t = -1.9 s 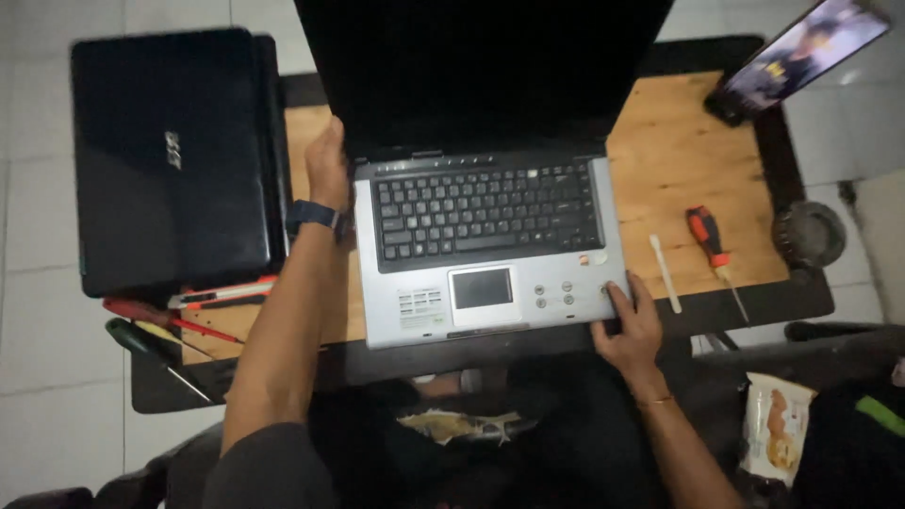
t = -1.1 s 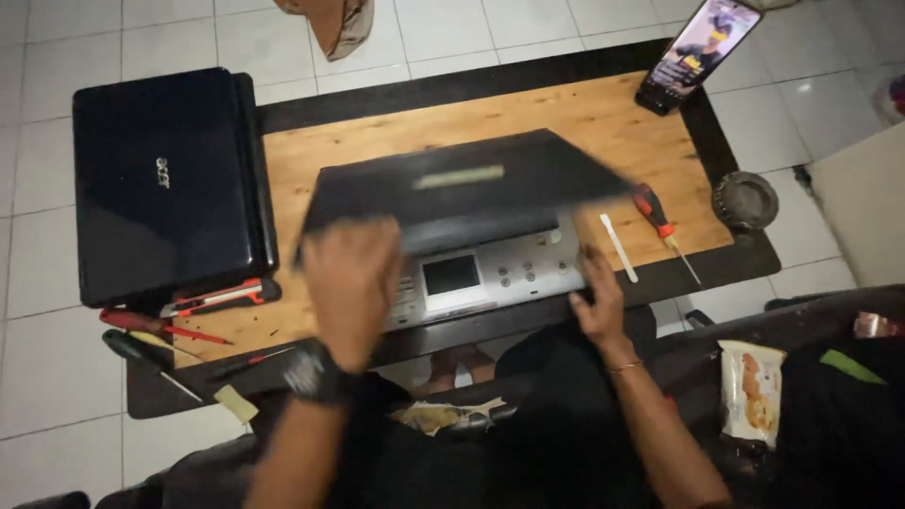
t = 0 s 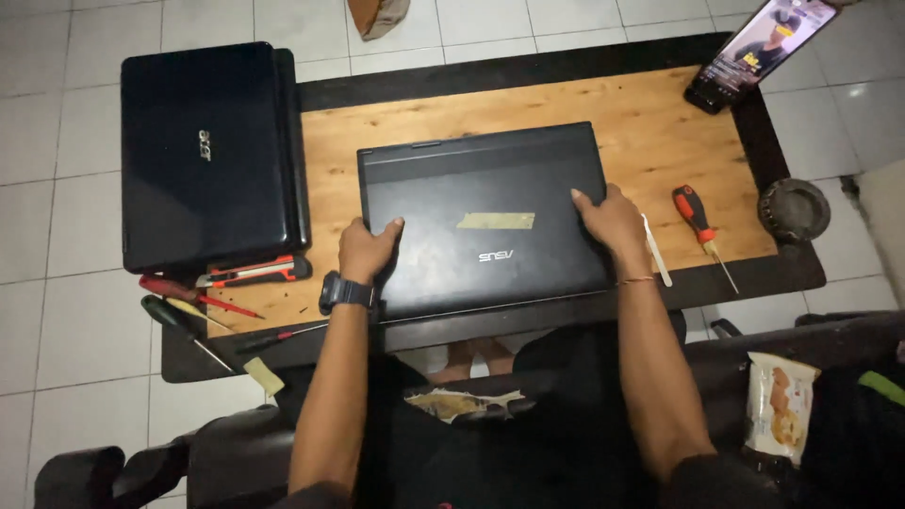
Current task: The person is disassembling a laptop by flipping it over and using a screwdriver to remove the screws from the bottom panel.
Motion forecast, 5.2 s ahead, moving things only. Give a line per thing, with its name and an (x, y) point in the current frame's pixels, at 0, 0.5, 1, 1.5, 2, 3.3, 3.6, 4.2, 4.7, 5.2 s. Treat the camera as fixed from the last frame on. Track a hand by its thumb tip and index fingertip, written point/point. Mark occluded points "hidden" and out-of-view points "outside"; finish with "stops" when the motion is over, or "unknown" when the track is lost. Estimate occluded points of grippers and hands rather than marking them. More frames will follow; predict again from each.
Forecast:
black ASUS laptop: (485, 219) (486, 217) (481, 206) (518, 303) (497, 304) (444, 239) (516, 289) (485, 254) (483, 245) (482, 239)
left hand: (401, 224)/(364, 224) (397, 241)/(369, 250) (351, 232)/(345, 244) (337, 300)/(330, 259) (350, 355)/(381, 320) (465, 400)/(462, 377) (353, 343)/(370, 313) (406, 309)/(385, 312) (389, 291)/(365, 312) (403, 295)/(372, 314)
right hand: (574, 195)/(605, 191) (581, 206)/(604, 217) (618, 207)/(620, 219) (702, 280)/(689, 273) (592, 199)/(588, 197) (589, 346)/(571, 336) (649, 331)/(641, 310) (591, 227)/(602, 218) (581, 221)/(605, 230) (574, 255)/(600, 230)

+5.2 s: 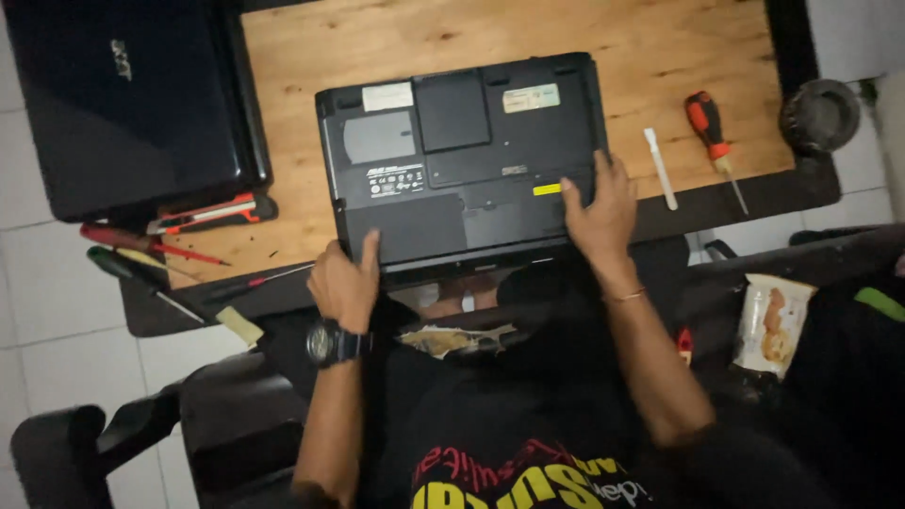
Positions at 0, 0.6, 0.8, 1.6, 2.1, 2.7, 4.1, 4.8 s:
black ASUS laptop: (464, 167) (454, 172) (446, 172) (461, 172) stops
orange and black screwdriver: (714, 144) (714, 144) (714, 144) (596, 303) (564, 290) (599, 255) (617, 202) (537, 149)
left hand: (378, 235)/(347, 257) (414, 288)/(342, 259) (411, 285)/(341, 264) (527, 354)/(522, 318) (500, 312)/(499, 323) (492, 289)/(462, 236) (477, 257)/(464, 225) (502, 198)/(507, 191)
right hand: (566, 182)/(597, 151) (574, 210)/(605, 190) (614, 208)/(629, 190) (597, 306)/(585, 289) (558, 284)/(643, 251) (583, 231)/(626, 191) (594, 190)/(668, 153) (521, 160)/(571, 114)

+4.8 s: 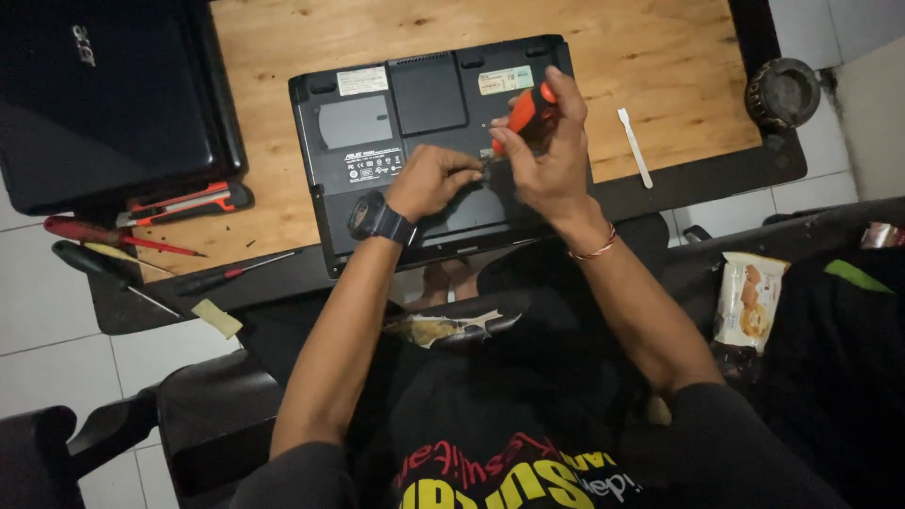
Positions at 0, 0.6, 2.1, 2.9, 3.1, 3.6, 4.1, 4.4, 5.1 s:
orange and black screwdriver: (515, 124) (499, 143) (484, 127) (503, 135) (499, 131) (532, 141) (595, 162) (616, 191) (610, 122)
left hand: (483, 176)/(487, 169) (475, 181)/(488, 169) (478, 178)/(483, 180) (481, 177)/(474, 174) (485, 176)/(476, 178) (473, 193)/(473, 165) (469, 186)/(455, 195) (343, 207)/(345, 206) (506, 169)/(515, 137)
right hand: (498, 129)/(545, 75) (467, 158)/(513, 100) (465, 149)/(485, 85) (467, 143)/(504, 71) (472, 145)/(514, 76) (508, 139)/(570, 76) (587, 141)/(686, 107) (627, 148)/(687, 127) (633, 104)/(709, 75)

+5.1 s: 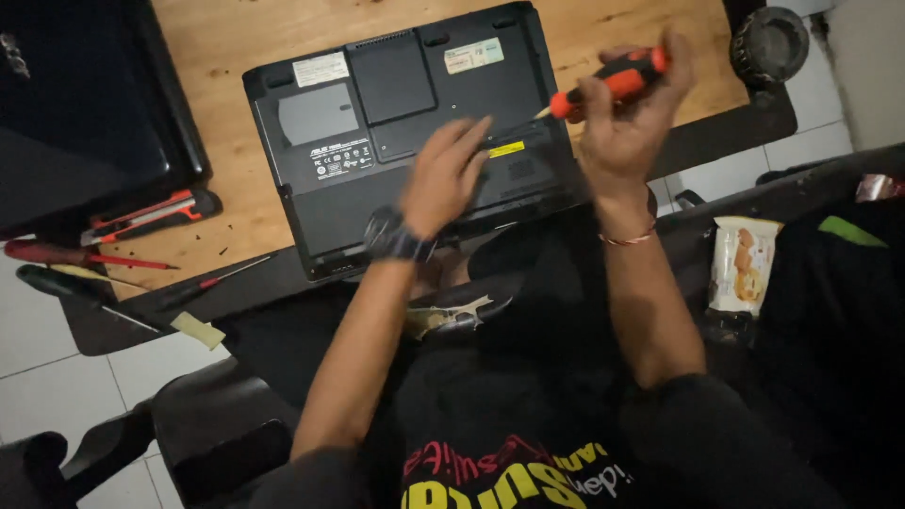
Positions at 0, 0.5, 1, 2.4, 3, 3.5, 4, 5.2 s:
orange and black screwdriver: (583, 96) (553, 86) (548, 88) (515, 80) (509, 91) (532, 83) (529, 82) (512, 89)
left hand: (477, 155)/(483, 120) (510, 131)/(513, 127) (508, 131)/(511, 129) (500, 132)/(500, 137) (500, 134)/(501, 130) (502, 135)/(520, 118) (506, 134)/(515, 130) (503, 128)/(506, 129)
right hand: (599, 76)/(675, 40) (536, 79)/(590, 27) (525, 83)/(580, 29) (477, 53)/(528, 32) (483, 85)/(485, 22) (515, 60)/(534, 19) (493, 69)/(513, 31) (500, 58)/(510, 33)

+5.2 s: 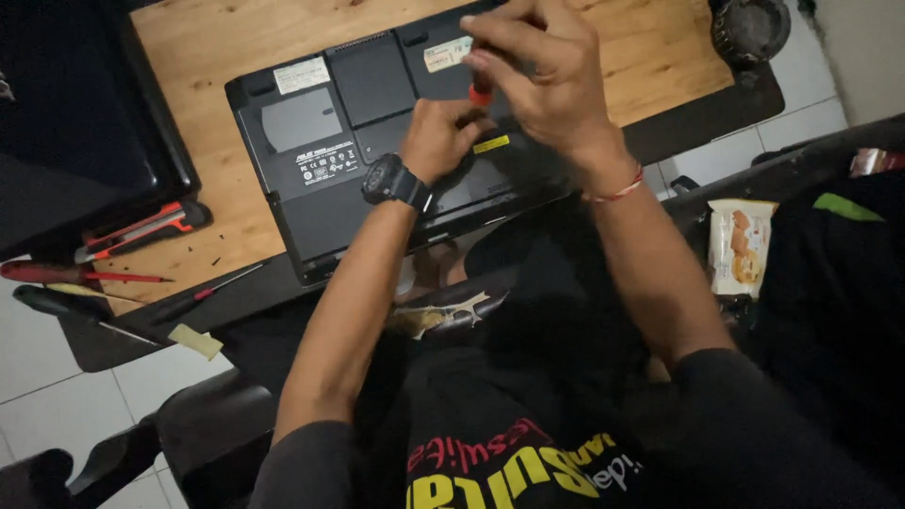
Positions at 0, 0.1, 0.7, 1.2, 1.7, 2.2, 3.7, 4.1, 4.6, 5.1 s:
orange and black screwdriver: (484, 78) (484, 79) (486, 80) (493, 77) (488, 76) (493, 80) (608, 70) (605, 96) (615, 74) (606, 81)
left hand: (484, 120)/(488, 121) (486, 124)/(492, 110) (482, 128)/(481, 130) (490, 124)/(492, 109) (490, 116)/(481, 121) (488, 121)/(478, 124) (433, 152)/(433, 150) (224, 239)/(222, 245) (304, 162)/(284, 158) (516, 117)/(530, 106)
right hand: (469, 48)/(476, 21) (485, 53)/(465, 10) (495, 56)/(470, 18) (499, 47)/(483, 10) (483, 51)/(482, 28) (480, 61)/(484, 34) (620, 54)/(701, 3) (647, 78)/(721, 42) (638, 63)/(706, 14) (623, 69)/(684, 16)

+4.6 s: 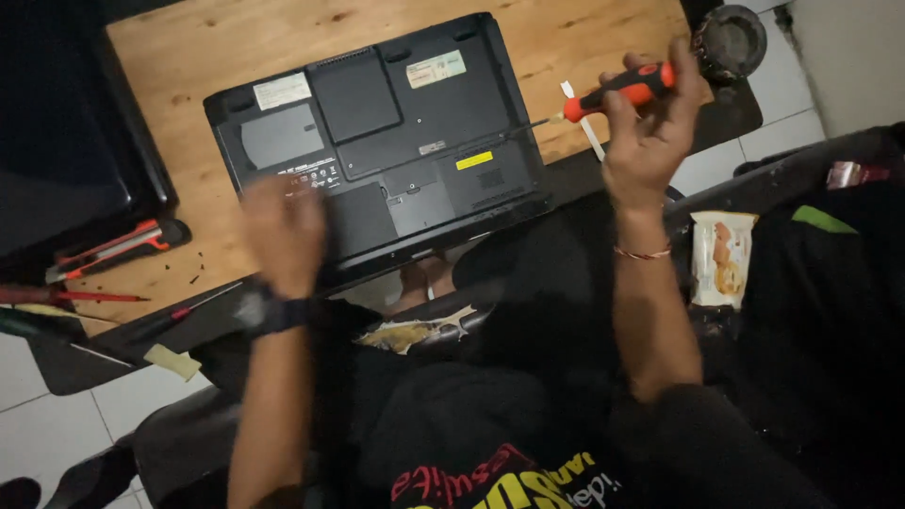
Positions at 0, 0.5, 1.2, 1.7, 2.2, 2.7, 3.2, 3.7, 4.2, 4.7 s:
orange and black screwdriver: (597, 102) (587, 109) (569, 94) (566, 94) (564, 90) (550, 94) (549, 87) (552, 90) (608, 118) (599, 113)
left hand: (289, 180)/(269, 176) (502, 137)/(516, 127) (517, 134)/(515, 134) (517, 134)/(516, 134) (516, 132)/(516, 131) (511, 134)/(515, 133) (512, 131)/(517, 129) (514, 132)/(519, 129) (469, 134)/(485, 134) (487, 169)/(500, 142)
right hand: (619, 91)/(682, 49) (604, 97)/(661, 50) (569, 85)/(611, 40) (560, 85)/(604, 38) (554, 82)/(601, 34) (516, 77)/(576, 48) (523, 59)/(580, 44) (526, 60)/(578, 27) (623, 94)/(659, 61) (612, 100)/(676, 60)

